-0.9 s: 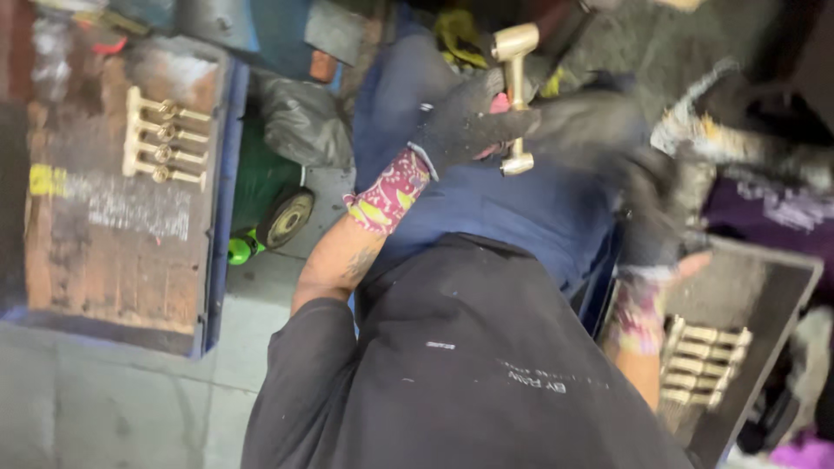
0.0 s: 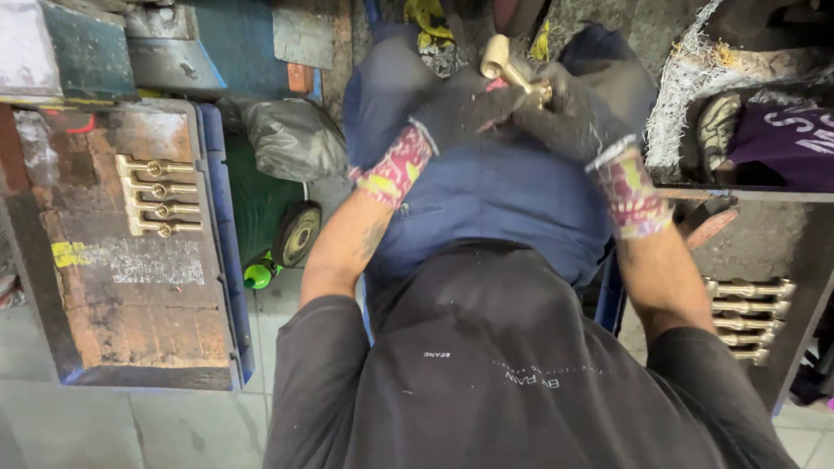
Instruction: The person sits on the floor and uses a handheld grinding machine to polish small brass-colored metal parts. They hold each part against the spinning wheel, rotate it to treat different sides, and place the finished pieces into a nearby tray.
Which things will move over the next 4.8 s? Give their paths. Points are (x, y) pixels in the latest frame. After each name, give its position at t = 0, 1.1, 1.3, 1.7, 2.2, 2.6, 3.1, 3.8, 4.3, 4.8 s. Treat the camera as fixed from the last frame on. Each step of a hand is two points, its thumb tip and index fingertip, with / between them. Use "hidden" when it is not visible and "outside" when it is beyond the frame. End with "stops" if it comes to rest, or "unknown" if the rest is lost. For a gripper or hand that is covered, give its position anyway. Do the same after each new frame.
brass T-shaped metal part: (516, 76) (516, 77) (511, 76) (493, 65) (512, 74) (504, 76) (494, 57) (585, 196) (514, 94) (502, 104)
left hand: (502, 103)/(506, 96) (517, 94)/(509, 104) (514, 94)/(508, 104) (498, 87)/(492, 89) (518, 86)/(511, 97) (517, 91)/(506, 103) (498, 73)/(504, 77) (541, 166)/(561, 167) (526, 112)/(508, 106) (516, 94)/(505, 85)
right hand: (523, 114)/(538, 85) (513, 91)/(534, 83) (510, 92)/(530, 83) (494, 81)/(512, 69) (507, 91)/(530, 83) (501, 92)/(519, 77) (491, 82)/(507, 80) (590, 222)/(635, 163) (513, 119)/(522, 105) (491, 110)/(500, 97)

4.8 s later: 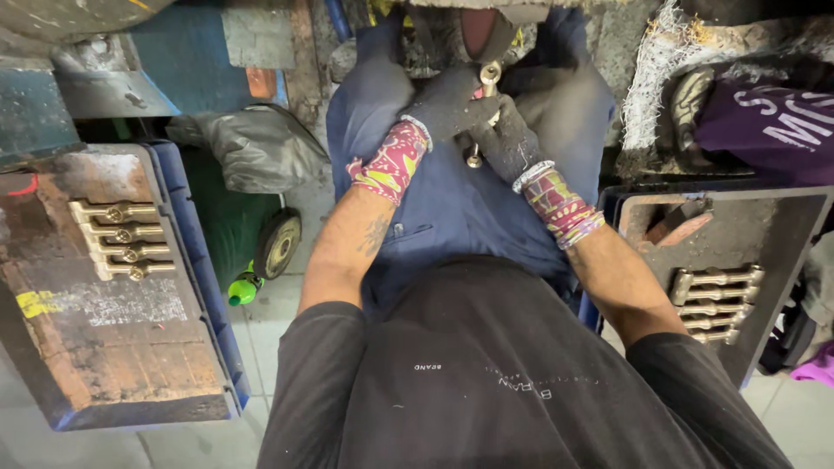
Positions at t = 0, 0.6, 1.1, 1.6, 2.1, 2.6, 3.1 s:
brass T-shaped metal part: (483, 115) (479, 112) (549, 203) (466, 100) (471, 90) (463, 90) (476, 89)
left hand: (498, 104)/(485, 93) (496, 104)/(481, 86) (518, 238)/(519, 185) (460, 128)/(452, 105) (450, 118)/(451, 94) (444, 116)/(449, 90) (459, 98)/(461, 87)
right hand: (472, 122)/(481, 106) (468, 123)/(473, 112) (532, 195)/(566, 157) (460, 121)/(467, 111) (453, 110)/(463, 94) (447, 111)/(456, 94) (457, 109)/(467, 91)

